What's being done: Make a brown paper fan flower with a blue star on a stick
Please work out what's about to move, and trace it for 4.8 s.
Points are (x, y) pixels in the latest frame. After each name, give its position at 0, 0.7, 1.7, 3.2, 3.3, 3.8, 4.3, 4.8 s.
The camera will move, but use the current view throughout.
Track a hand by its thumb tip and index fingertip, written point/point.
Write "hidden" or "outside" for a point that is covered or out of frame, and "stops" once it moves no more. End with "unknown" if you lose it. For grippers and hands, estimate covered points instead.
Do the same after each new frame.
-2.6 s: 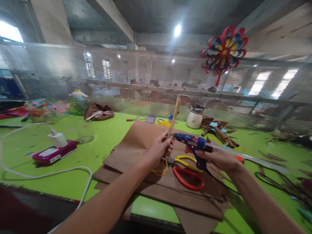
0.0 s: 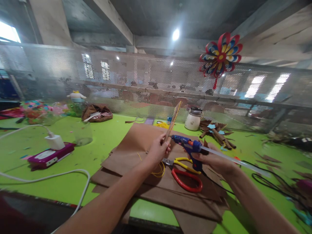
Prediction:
folded brown paper fan with yellow string: (171, 127) (171, 127) (167, 129) (177, 127) (179, 128) (181, 129) (178, 128) (186, 133)
small brown paper strip: (205, 144) (204, 145) (199, 136) (194, 142) (195, 141) (198, 141) (193, 144) (202, 140)
left hand: (170, 143)/(171, 135) (170, 143)/(171, 137) (169, 142)/(169, 136) (183, 151)/(179, 141) (184, 153)/(181, 142) (184, 153)/(183, 145) (184, 153)/(179, 143) (184, 156)/(185, 150)
right hand: (193, 156)/(189, 153) (191, 157)/(194, 160) (191, 138)/(186, 140) (184, 147)/(182, 149) (183, 147)/(184, 150) (184, 144)/(185, 147) (180, 149)/(181, 151) (187, 143)/(186, 144)

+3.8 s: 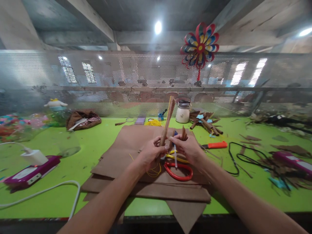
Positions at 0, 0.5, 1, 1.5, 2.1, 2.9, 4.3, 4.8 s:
folded brown paper fan with yellow string: (167, 125) (164, 124) (172, 128) (175, 128) stops
left hand: (171, 148)/(170, 140) (171, 148)/(167, 138) (172, 151)/(173, 145) (174, 151)/(174, 145) (174, 148)/(175, 145) (170, 143)/(173, 146) (171, 142)/(173, 149) (171, 143)/(172, 149)
right hand: (171, 139)/(172, 142) (167, 145)/(170, 146) (173, 138)/(173, 138) (172, 138)/(174, 140) (172, 138)/(174, 141) (170, 139)/(174, 142) stops

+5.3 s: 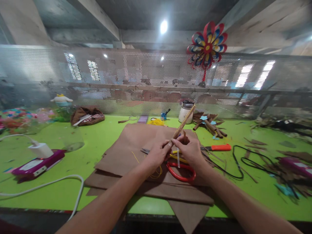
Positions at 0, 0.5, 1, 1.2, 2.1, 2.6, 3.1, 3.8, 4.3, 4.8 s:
folded brown paper fan with yellow string: (181, 127) (179, 126) (177, 123) (174, 122) (168, 121) (164, 124) (163, 122) (162, 124) (156, 121) (158, 123)
small brown paper strip: (185, 138) (185, 138) (192, 133) (191, 133) (185, 131) (188, 131) (190, 127) (197, 125) (181, 127) (191, 126)
left hand: (174, 142)/(176, 148) (174, 142)/(175, 147) (176, 146)/(174, 143) (176, 145)/(175, 143) (169, 139)/(169, 141) (165, 137)/(166, 140) (166, 138)/(164, 142) (166, 138)/(164, 141) (162, 136)/(161, 139) (163, 136)/(162, 139)
right hand: (173, 140)/(176, 143) (173, 140)/(176, 143) (181, 134)/(181, 138) (181, 134)/(181, 138) (179, 139)/(178, 137) (184, 140)/(183, 137) (185, 132)/(182, 135) (193, 130)/(191, 128) (178, 133)/(177, 134) (185, 128)/(184, 130)

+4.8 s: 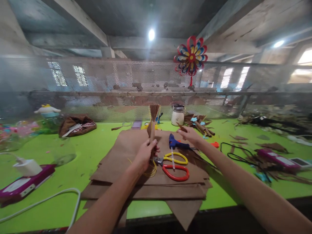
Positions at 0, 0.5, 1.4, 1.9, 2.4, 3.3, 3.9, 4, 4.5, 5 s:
folded brown paper fan with yellow string: (152, 129) (153, 128) (153, 125) stops
blue hot glue gun: (175, 142) (175, 142) (180, 137) (181, 132) stops
small brown paper strip: (183, 129) (168, 137) (162, 143) (158, 149) stops
left hand: (158, 141)/(157, 144) (162, 141)/(163, 140) (158, 139)/(160, 141) stops
right hand: (177, 132)/(176, 134) (162, 138)/(156, 140) (182, 138)/(180, 137) (184, 138)/(179, 142) (182, 139)/(179, 144) (181, 140)/(182, 145) (180, 138)/(180, 144) (180, 138)/(181, 145) (180, 139)/(184, 145) (180, 139)/(177, 142)

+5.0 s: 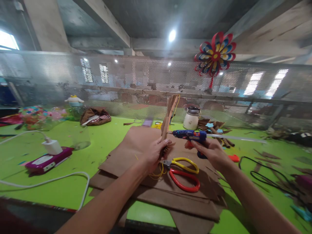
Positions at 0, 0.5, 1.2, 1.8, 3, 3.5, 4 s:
folded brown paper fan with yellow string: (167, 123) (168, 123) (167, 123) (166, 124) (166, 126) (174, 125) (172, 123)
blue hot glue gun: (194, 136) (194, 136) (194, 136) (193, 136) (186, 150) stops
small brown paper strip: (168, 149) (169, 149) (167, 150) hidden hidden (185, 139) (188, 139)
left hand: (169, 140)/(170, 144) (170, 140)/(171, 145) (170, 140)/(171, 144) (169, 139)/(171, 144) (173, 142)/(174, 145) (179, 147)/(180, 148) (178, 146)/(180, 148)
right hand: (193, 143)/(189, 146) (193, 142)/(191, 148) (193, 142)/(197, 151) (192, 143)/(195, 150) (172, 153)/(172, 148) (182, 146)/(180, 146) (182, 146)/(181, 146)

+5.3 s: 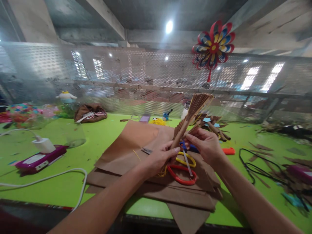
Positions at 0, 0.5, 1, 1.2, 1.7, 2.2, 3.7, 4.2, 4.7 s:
small brown paper strip: (194, 129) (192, 129) (192, 130) (191, 130) (192, 131) (192, 132) (189, 134) stops
left hand: (181, 149)/(185, 149) (181, 149)/(187, 148) (180, 148)/(186, 149) (180, 148)/(186, 151) (179, 147)/(184, 151) (180, 146)/(183, 152) (176, 143)/(176, 152) (174, 144)/(175, 148) (174, 145)/(173, 146)
right hand: (188, 137)/(186, 136) (187, 137)/(186, 137) (187, 137)/(187, 137) (186, 137)/(187, 138) (185, 137)/(186, 139) (184, 138)/(185, 140) (180, 141)/(181, 141) stops

